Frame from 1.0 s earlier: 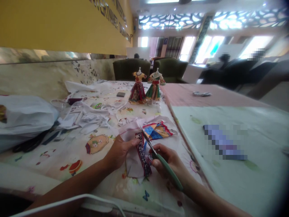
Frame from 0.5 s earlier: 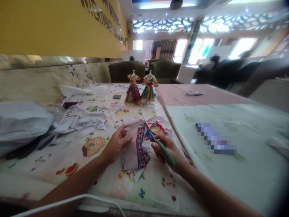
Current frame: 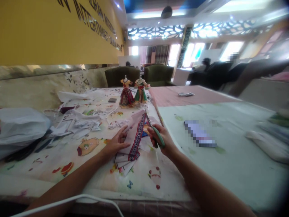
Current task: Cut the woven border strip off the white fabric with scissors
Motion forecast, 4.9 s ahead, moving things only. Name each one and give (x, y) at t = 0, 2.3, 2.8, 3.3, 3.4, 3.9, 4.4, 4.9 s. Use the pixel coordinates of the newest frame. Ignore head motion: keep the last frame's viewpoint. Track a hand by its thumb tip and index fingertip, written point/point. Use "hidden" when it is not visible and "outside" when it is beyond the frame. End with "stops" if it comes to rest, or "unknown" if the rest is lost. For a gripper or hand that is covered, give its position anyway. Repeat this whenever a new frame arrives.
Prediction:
green-handled scissors: (154, 128) (174, 120) (159, 126) (153, 134) (150, 134) (153, 128) (141, 142) (156, 127)
white fabric with woven border: (135, 139) (138, 121) (140, 124) (137, 122) (136, 120) (123, 123) (120, 120) (128, 127)
left hand: (132, 143)/(128, 126) (98, 102)/(96, 105) (129, 116)/(131, 119) (130, 108)/(134, 110) (125, 106)/(128, 109) (107, 112)/(112, 111) (106, 116)/(116, 110) (118, 125)/(129, 119)
right hand: (147, 126)/(150, 130) (167, 114)/(170, 119) (151, 123)/(155, 127) (144, 130)/(147, 132) (141, 133)/(145, 134) (146, 130)/(147, 127) (139, 141)/(135, 145) (145, 129)/(151, 124)

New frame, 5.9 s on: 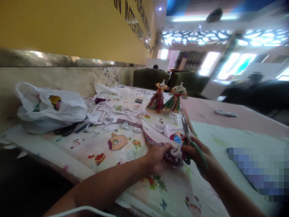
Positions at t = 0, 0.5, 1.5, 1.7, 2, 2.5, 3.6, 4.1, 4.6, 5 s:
green-handled scissors: (191, 143) (193, 147) (180, 162) (182, 161) (186, 163) (188, 162) (186, 161) stops
white fabric with woven border: (163, 140) (163, 137) (158, 129) (161, 131) (163, 132) stops
left hand: (172, 144)/(176, 146) (156, 129)/(162, 130) (145, 120)/(154, 117) (149, 122)/(159, 120) (168, 131)/(165, 132) (172, 136)/(168, 134) (174, 137)/(168, 134) (176, 137)/(169, 135) stops
right hand: (180, 146)/(182, 143) (191, 147)/(185, 149) (178, 163)/(169, 164) (177, 162)/(171, 163) (179, 159)/(172, 160) (183, 160)/(173, 163) (183, 160)/(172, 159) (183, 160)/(172, 160) stops

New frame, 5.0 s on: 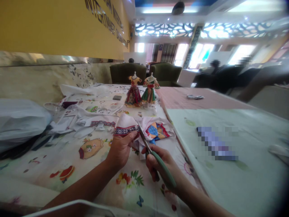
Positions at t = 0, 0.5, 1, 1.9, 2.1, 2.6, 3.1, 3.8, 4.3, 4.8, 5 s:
green-handled scissors: (152, 153) (152, 152) (153, 153) (154, 152) (154, 152) (153, 152) (153, 152) (153, 152) (154, 152) (162, 150) (161, 147)
right hand: (145, 153)/(143, 156) (145, 154)/(142, 153) (145, 154)/(144, 155) (147, 153)/(144, 154) (146, 153)/(145, 154) (144, 154)/(145, 154) (145, 154)/(144, 154) (145, 154)/(146, 153) (145, 153)/(146, 155) (157, 161)/(152, 146) (158, 158)/(153, 144)

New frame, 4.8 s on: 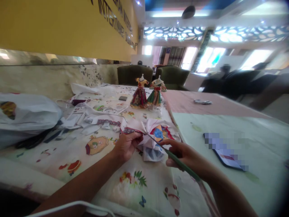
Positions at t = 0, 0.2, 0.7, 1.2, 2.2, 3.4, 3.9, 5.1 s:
green-handled scissors: (167, 152) (166, 149) (164, 148) (163, 148) (171, 150) (176, 151) stops
white fabric with woven border: (138, 130) (138, 130) (138, 129) (138, 132) (141, 130) (147, 134) (146, 133) hidden
left hand: (143, 134)/(139, 131) (145, 135)/(141, 131) (141, 131)/(137, 131) (139, 132)/(137, 130) (144, 132)/(140, 129) (157, 145)/(156, 140) (155, 143)/(155, 142) unknown
right hand: (161, 163)/(157, 148) (162, 160)/(158, 146) (164, 161)/(158, 146) (164, 162)/(156, 145) (170, 143)/(168, 136) (159, 145)/(159, 148) (160, 142)/(161, 146) (164, 133)/(166, 130)

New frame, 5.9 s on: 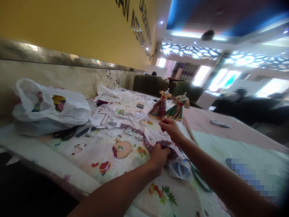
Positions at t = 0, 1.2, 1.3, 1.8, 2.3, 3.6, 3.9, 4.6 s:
white fabric with woven border: (156, 140) (148, 138) (149, 138) (156, 137) (170, 145) (177, 142) (172, 147) (176, 151)
left hand: (172, 152)/(170, 144) (171, 151)/(169, 147) (171, 151)/(168, 146) (168, 148)/(165, 143) (177, 144)/(178, 148) (164, 92)/(162, 93) (168, 103)/(165, 104) (182, 167)/(172, 170)

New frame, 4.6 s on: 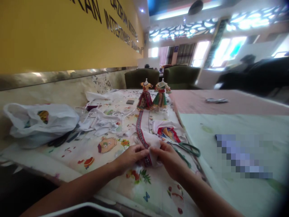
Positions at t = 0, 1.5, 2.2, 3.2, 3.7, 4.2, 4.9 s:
green-handled scissors: (181, 148) (176, 147) (174, 148) (183, 128) (159, 143) (153, 148) (152, 151)
white fabric with woven border: (147, 137) (144, 137) (145, 139) (145, 138) (142, 137) (140, 134) (139, 133)
left hand: (150, 150)/(147, 155) (132, 129)/(130, 131) (134, 131)/(132, 124) (134, 132)/(133, 126) (136, 136)/(134, 125) (134, 134)/(129, 121) (133, 132)/(127, 120)
right hand: (148, 148)/(149, 148) (183, 154)/(177, 144) (180, 157)/(173, 144) (182, 127)/(178, 127) (158, 146)/(157, 147) (152, 152)/(153, 154) (149, 155)/(151, 158)

